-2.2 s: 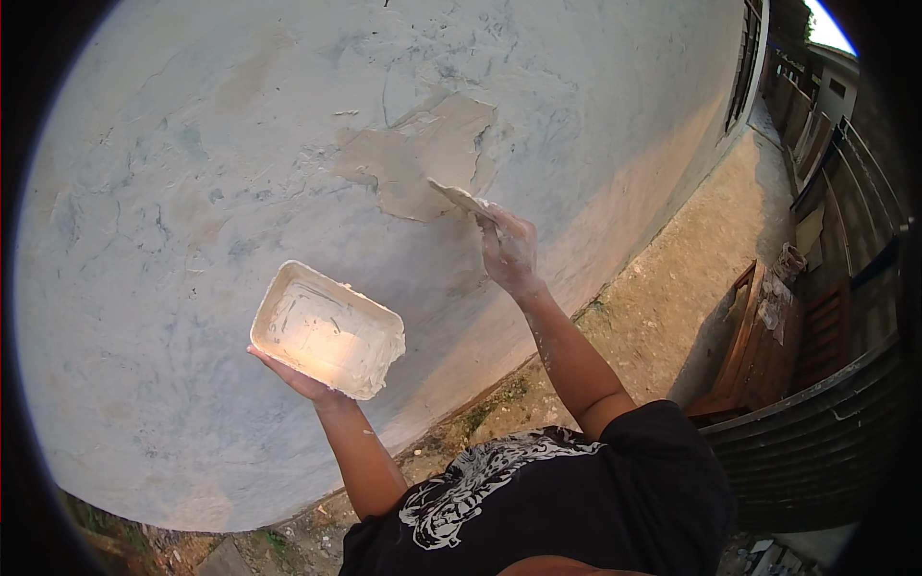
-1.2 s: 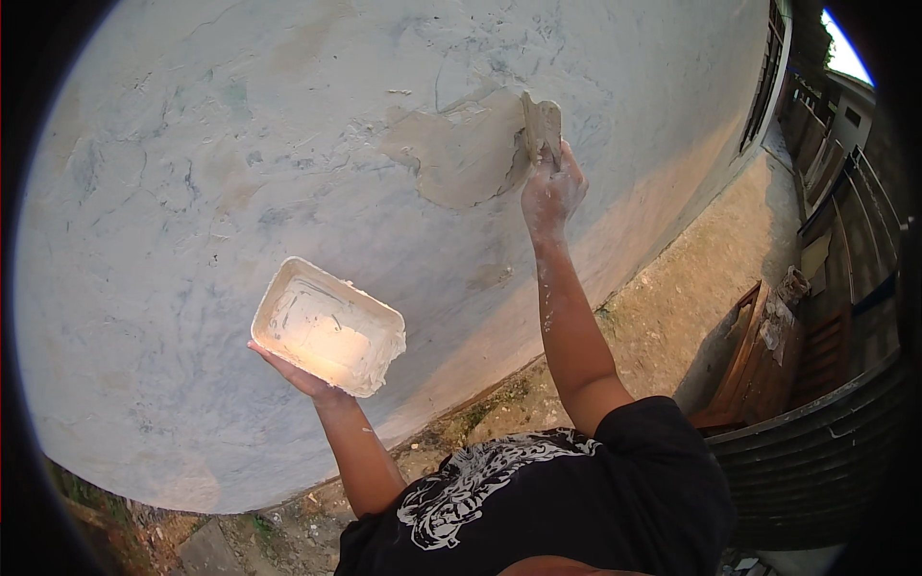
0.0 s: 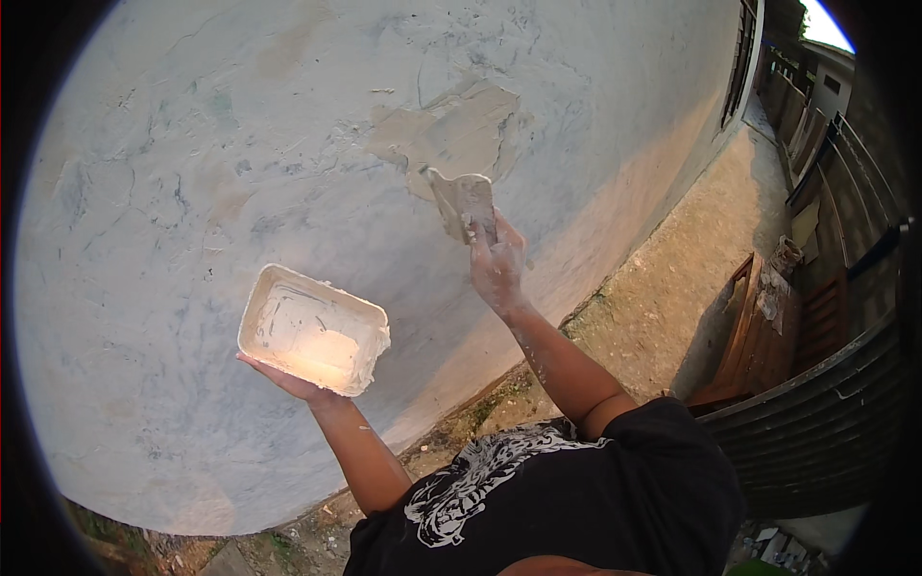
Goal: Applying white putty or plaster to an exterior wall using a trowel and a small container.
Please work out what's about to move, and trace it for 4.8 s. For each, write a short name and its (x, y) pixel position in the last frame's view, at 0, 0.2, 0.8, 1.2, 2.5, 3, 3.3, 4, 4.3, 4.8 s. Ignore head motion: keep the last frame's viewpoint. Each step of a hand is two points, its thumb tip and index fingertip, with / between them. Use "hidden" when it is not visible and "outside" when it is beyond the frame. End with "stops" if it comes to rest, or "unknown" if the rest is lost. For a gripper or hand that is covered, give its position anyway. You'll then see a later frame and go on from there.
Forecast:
rectangular plastic putty container: (313, 330) (319, 334) (304, 362) (305, 365) (323, 351) (351, 347) (350, 341) (379, 334) (385, 338) (367, 334)
putty-covered flat trowel: (464, 204) (541, 187) (441, 137) (499, 173) (420, 237) (464, 156) (488, 208) (487, 230) (508, 155) (484, 202)
left hand: (241, 355)/(268, 296) (248, 359)/(276, 303) (239, 383)/(264, 328) (238, 383)/(267, 328) (254, 375)/(282, 318) (278, 368)/(306, 311) (278, 362)/(308, 303) (306, 352)/(340, 296) (309, 356)/(338, 302) unknown
right hand: (474, 221)/(471, 213) (546, 184)/(546, 177) (434, 159)/(443, 140) (497, 187)/(506, 173) (455, 248)/(438, 229) (479, 179)/(457, 164) (496, 228)/(482, 215) (499, 240)/(480, 232) (534, 174)/(520, 156) (512, 217)/(499, 202)

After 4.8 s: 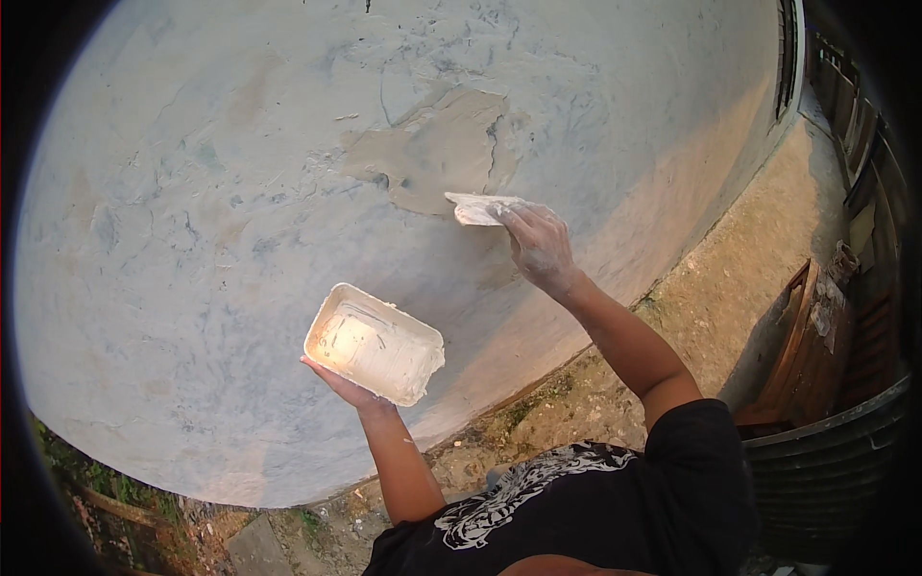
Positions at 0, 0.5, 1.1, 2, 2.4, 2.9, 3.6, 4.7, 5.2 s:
rectangular plastic putty container: (368, 338) (349, 333) (352, 361) (399, 313) (406, 306) (413, 301) (403, 302) (427, 299) (441, 300)
putty-covered flat trowel: (483, 209) (425, 251) (498, 149) (486, 235) (503, 233) (516, 261) (555, 277) (533, 304) (521, 276)
right hand: (515, 224)/(497, 208) (458, 260)/(443, 245) (504, 170)/(515, 157) (493, 246)/(491, 229) (510, 252)/(508, 235) (518, 285)/(521, 266) (559, 283)/(553, 272) (543, 302)/(538, 276) (520, 287)/(534, 263)

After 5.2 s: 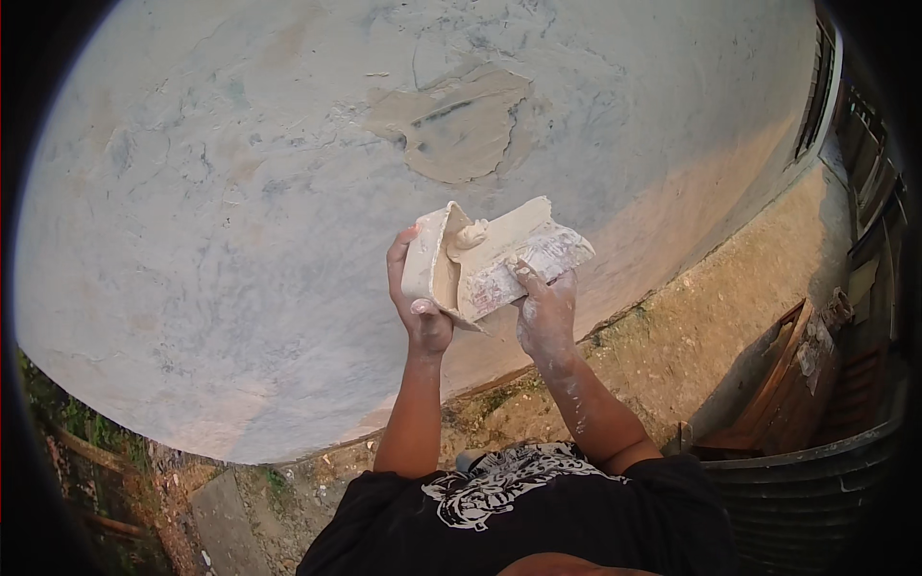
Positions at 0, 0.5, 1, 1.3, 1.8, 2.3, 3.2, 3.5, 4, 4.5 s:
rectangular plastic putty container: (438, 264) (350, 268) (281, 315) (297, 312) (320, 305) (315, 317) (318, 311) (308, 318) (317, 305) (307, 314)
putty-covered flat trowel: (519, 258) (481, 118) (408, 138) (440, 108) (434, 117) (439, 131) (453, 159) (501, 136) (443, 225) (428, 186)
left hand: (414, 314)/(408, 228) (276, 305)/(304, 250) (227, 364)/(234, 308) (241, 353)/(255, 300) (259, 343)/(275, 292) (253, 354)/(270, 302) (252, 348)/(271, 292) (246, 353)/(264, 298) (252, 337)/(272, 284) (245, 347)/(263, 292)
right hand: (516, 267)/(533, 247) (475, 133)/(495, 110) (417, 158)/(393, 121) (454, 134)/(429, 100) (431, 137)/(419, 118) (449, 150)/(431, 118) (455, 185)/(430, 156) (502, 162)/(487, 126) (450, 253)/(435, 215) (426, 225)/(412, 189)

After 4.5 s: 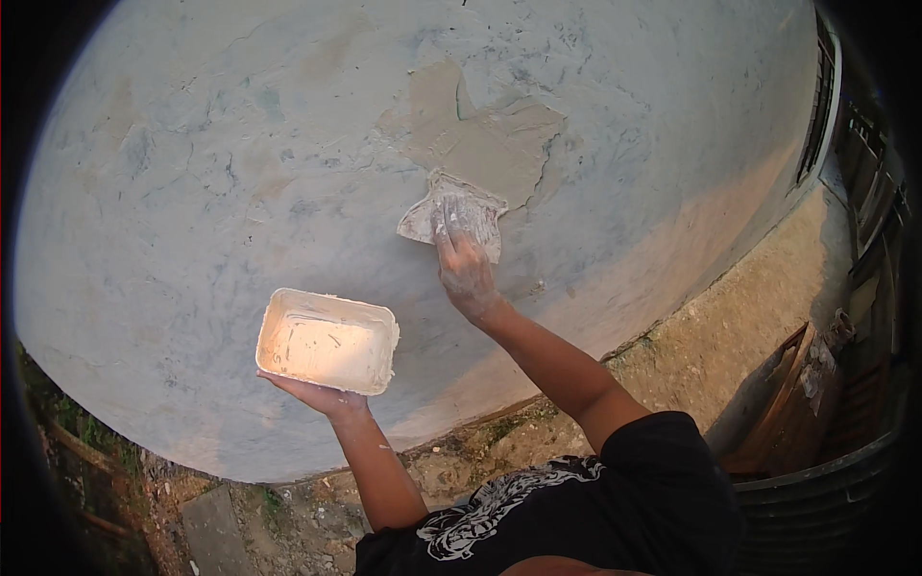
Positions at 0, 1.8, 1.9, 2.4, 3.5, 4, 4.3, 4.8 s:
rectangular plastic putty container: (327, 341) (404, 318) (410, 314) (475, 324) (376, 344) (390, 329) (388, 333) (360, 341)
putty-covered flat trowel: (455, 216) (518, 330) (505, 334) (525, 329) (528, 155) (599, 152) (527, 132) (547, 115)
left hand: (260, 373)/(279, 316) (373, 376)/(347, 282) (389, 378)/(354, 279) (465, 375)/(445, 286) (331, 369)/(325, 317) (345, 349)/(343, 302) (338, 353)/(337, 304) (300, 371)/(299, 320)
right hand: (451, 255)/(439, 217) (540, 319)/(524, 303) (524, 329)/(512, 308) (534, 329)/(537, 316) (526, 181)/(525, 150) (592, 183)/(598, 168) (526, 161)/(527, 131) (548, 151)/(547, 117)

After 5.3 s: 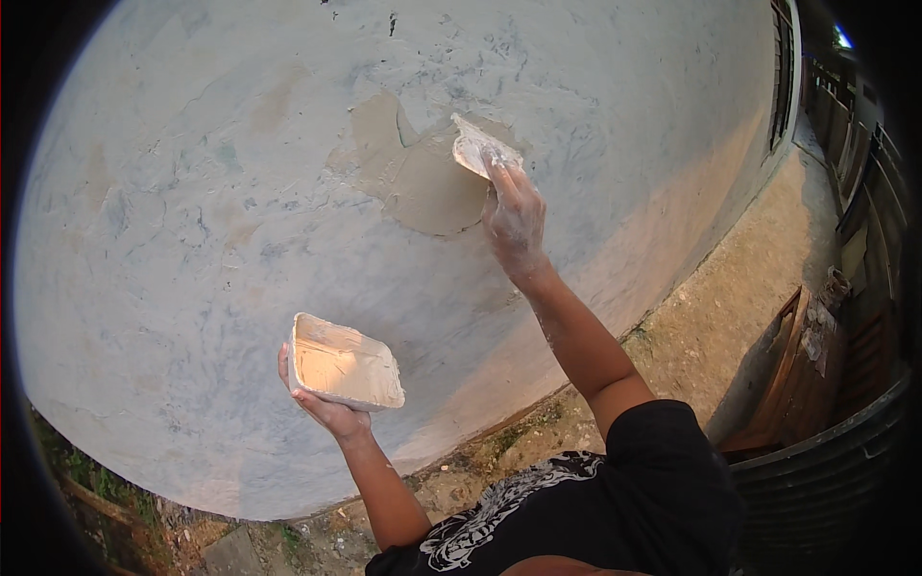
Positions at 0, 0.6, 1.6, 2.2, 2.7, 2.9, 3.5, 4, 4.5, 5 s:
rectangular plastic putty container: (344, 363) (348, 357) (344, 351) (339, 364) (345, 356) (347, 353) (354, 344) (353, 353) (370, 341) (348, 354)
putty-covered flat trowel: (484, 150) (496, 125) (468, 260) (471, 246) (505, 263) (482, 183) (490, 212) (519, 207) (527, 208) (511, 176)
right hand: (492, 188)/(483, 160) (509, 159)/(501, 132) (482, 281)/(461, 265) (484, 266)/(464, 247) (518, 280)/(494, 270) (499, 202)/(474, 187) (511, 227)/(488, 213) (540, 226)/(512, 207) (541, 226)/(517, 209) (535, 198)/(511, 181)

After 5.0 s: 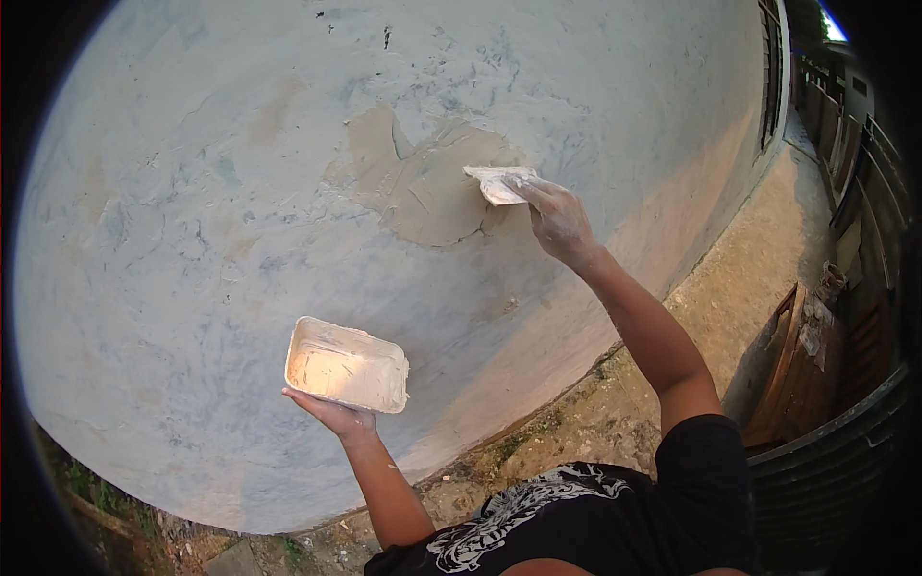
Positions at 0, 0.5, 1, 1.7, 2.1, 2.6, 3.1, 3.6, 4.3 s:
rectangular plastic putty container: (346, 366) (323, 388) (318, 404) (302, 400) (306, 415) (304, 421) (314, 412) (324, 403) (322, 393)
putty-covered flat trowel: (503, 184) (435, 288) (416, 237) (381, 307) (441, 204) (466, 223) (400, 311) (510, 168) (487, 186)
left hand: (280, 394)/(301, 349) (264, 417)/(280, 371) (261, 432)/(275, 385) (248, 432)/(260, 386) (252, 445)/(263, 400) (253, 452)/(263, 407) unknown
right hand: (527, 206)/(503, 189) (455, 300)/(432, 283) (430, 259)/(407, 237) (403, 317)/(380, 294) (434, 241)/(436, 208) (472, 259)/(467, 227) (411, 342)/(394, 322) (516, 201)/(509, 174) (498, 224)/(489, 193)

